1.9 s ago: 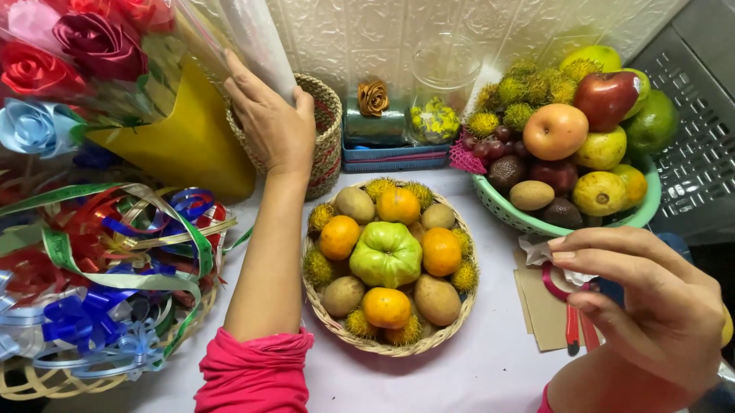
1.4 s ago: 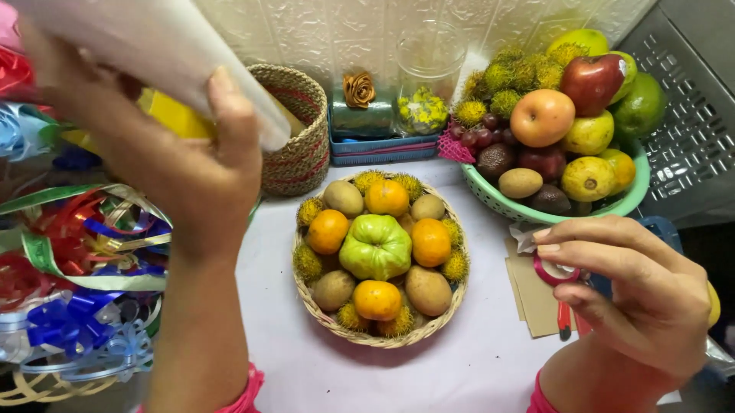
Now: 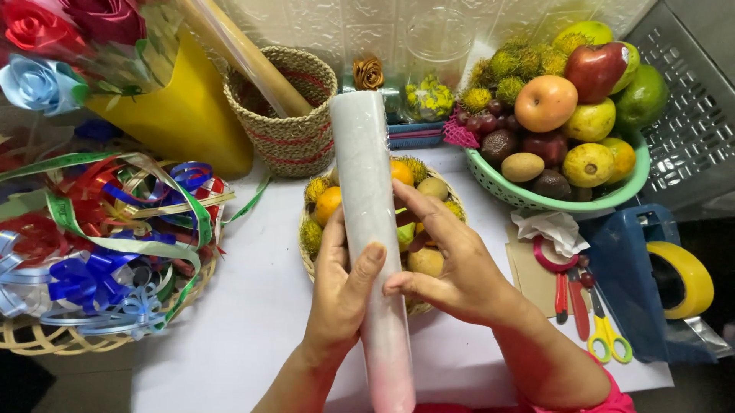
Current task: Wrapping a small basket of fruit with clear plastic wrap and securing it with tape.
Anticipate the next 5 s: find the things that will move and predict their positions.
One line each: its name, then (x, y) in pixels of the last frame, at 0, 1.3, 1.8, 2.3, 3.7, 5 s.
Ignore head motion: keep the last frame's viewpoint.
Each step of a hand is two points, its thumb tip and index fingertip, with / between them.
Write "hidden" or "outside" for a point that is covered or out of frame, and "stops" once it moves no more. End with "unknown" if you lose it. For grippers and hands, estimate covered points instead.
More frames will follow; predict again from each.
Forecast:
roll of clear plastic wrap: (373, 247) (321, 303) (318, 304) (318, 318) (321, 295) (304, 278)
left hand: (380, 245)/(374, 196) (349, 338)/(304, 279) (334, 338)/(293, 284) (320, 350)/(312, 285) (320, 302)/(337, 244) (295, 292)/(307, 253)
right hand: (387, 286)/(399, 186) (352, 295)/(354, 292) (365, 293)/(361, 292) (345, 305)/(348, 311) (380, 212)/(384, 217) (353, 250)/(350, 251)

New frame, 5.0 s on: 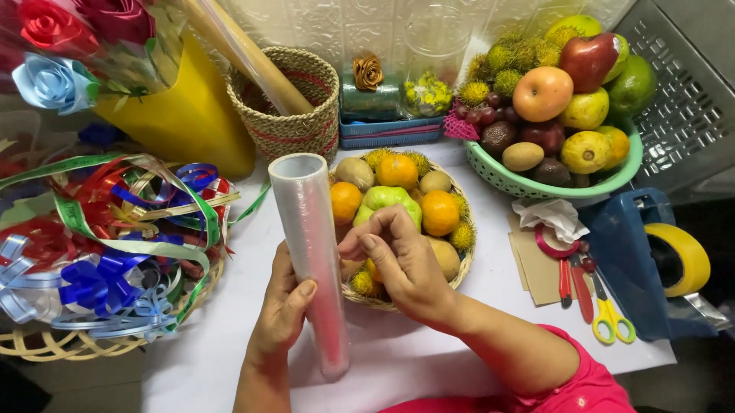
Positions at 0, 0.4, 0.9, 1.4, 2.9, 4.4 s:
roll of clear plastic wrap: (317, 270) (313, 275) (329, 228) (324, 198) (291, 180) (303, 175)
left hand: (310, 283)/(318, 246) (319, 298)/(328, 250) (349, 256)/(353, 202) (341, 213)/(359, 173) (306, 187)/(304, 141) (334, 192)/(301, 161)
right hand: (368, 237)/(364, 238) (380, 241)/(384, 244) (422, 219)/(415, 207) (367, 265)/(364, 258) (381, 243)/(368, 226) (388, 250)/(388, 248)

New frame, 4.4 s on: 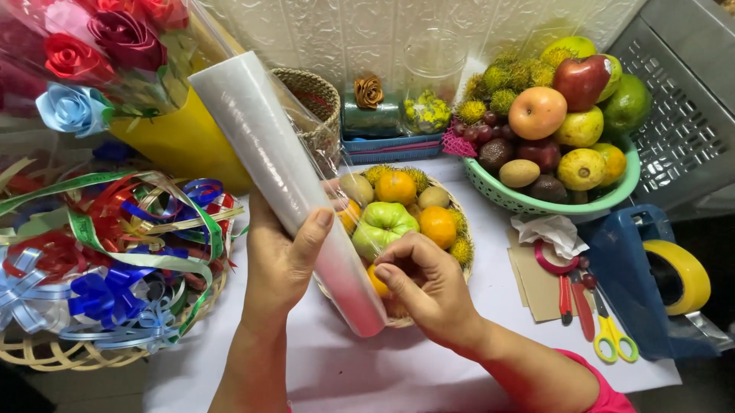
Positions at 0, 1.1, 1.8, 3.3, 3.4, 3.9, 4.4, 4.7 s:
roll of clear plastic wrap: (299, 195) (392, 250) (376, 245) (354, 238) (358, 239) (351, 236) (342, 249) (324, 237)
left hand: (328, 211)/(298, 180) (384, 245)/(405, 217) (396, 246)/(383, 215) (356, 241)/(365, 210) (364, 250)/(371, 210) (373, 255)/(356, 196) (340, 260)/(366, 226) (315, 247)/(351, 224)
right hand: (382, 267)/(382, 264) (465, 206)/(445, 208) (484, 214)/(478, 217) (550, 178)/(536, 181) (564, 173)/(551, 177) (591, 163)/(584, 174) (590, 158)/(587, 168) (589, 153)/(586, 165)

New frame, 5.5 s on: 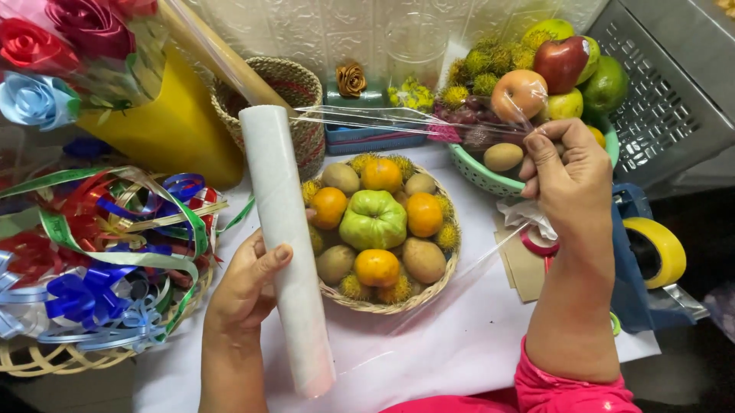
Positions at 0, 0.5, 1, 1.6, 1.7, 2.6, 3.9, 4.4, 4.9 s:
roll of clear plastic wrap: (288, 250) (267, 248) (273, 272) (251, 287) (249, 293) (254, 294) (231, 280) (229, 283) (236, 287)
left hand: (290, 242)/(303, 228) (275, 239)/(274, 227) (275, 250)/(283, 245) (252, 273)/(256, 257) (249, 278)/(259, 261) (252, 284)/(261, 254) (228, 271)/(236, 241) (226, 269)/(232, 242) (233, 271)/(237, 247)
right hand: (536, 132)/(533, 137) (484, 147)/(480, 155) (461, 177)/(457, 182) (443, 185)/(444, 193) (444, 185)/(446, 192) (475, 170)/(474, 178) (453, 165)/(454, 173) (448, 168)/(449, 175) (442, 174)/(443, 179)

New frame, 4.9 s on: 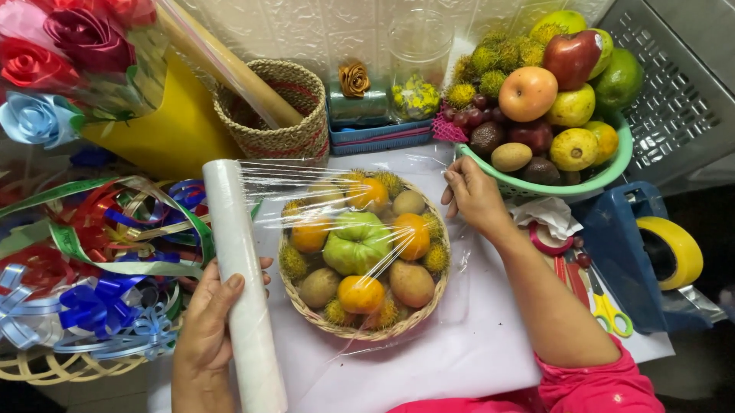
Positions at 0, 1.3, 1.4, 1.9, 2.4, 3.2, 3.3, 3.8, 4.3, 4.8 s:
roll of clear plastic wrap: (243, 293) (256, 292) (256, 292) (261, 291) (268, 290) stops
left hand: (241, 278)/(244, 253) (254, 279)/(252, 258) (257, 278)/(252, 257) (262, 277)/(256, 255) (266, 274)/(264, 255) (277, 270)/(263, 253) stops
right hand: (448, 174)/(449, 180) (437, 183)/(439, 188) (436, 183)/(439, 188) (432, 187)/(433, 193) (429, 192)/(429, 193) (426, 196)/(425, 194) (424, 197)/(418, 194) (433, 200)/(419, 207) (429, 202)/(424, 216) (428, 203)/(421, 211)

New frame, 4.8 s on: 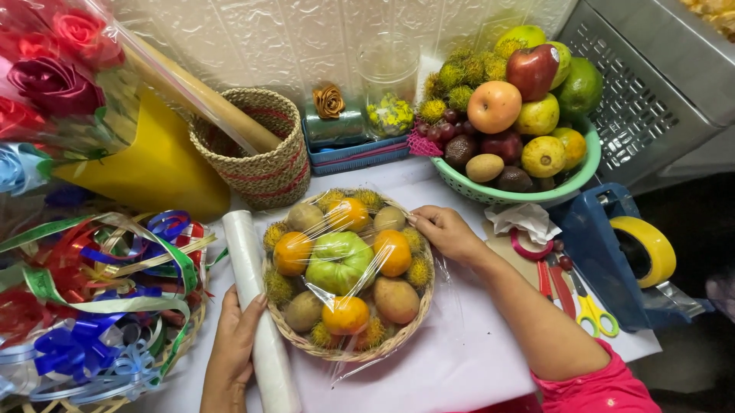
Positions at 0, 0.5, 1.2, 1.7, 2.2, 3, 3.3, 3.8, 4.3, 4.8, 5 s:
left hand: (261, 295)/(252, 279) (268, 287)/(254, 270) (262, 291)/(224, 268) (266, 293)/(241, 262) (256, 292)/(227, 269) (421, 400)/(405, 352) (449, 407)/(443, 363) (474, 321)/(470, 267) (451, 325)/(452, 285) (456, 253)/(457, 224) (445, 250)/(450, 221)
right hand: (409, 218)/(403, 226) (418, 215)/(411, 223) (418, 216)/(410, 222) (418, 217)/(407, 222) (425, 206)/(407, 220) (423, 207)/(406, 226) (425, 205)/(406, 227) (429, 204)/(407, 224) (426, 207)/(408, 232) (428, 202)/(413, 217) (430, 204)/(416, 215)

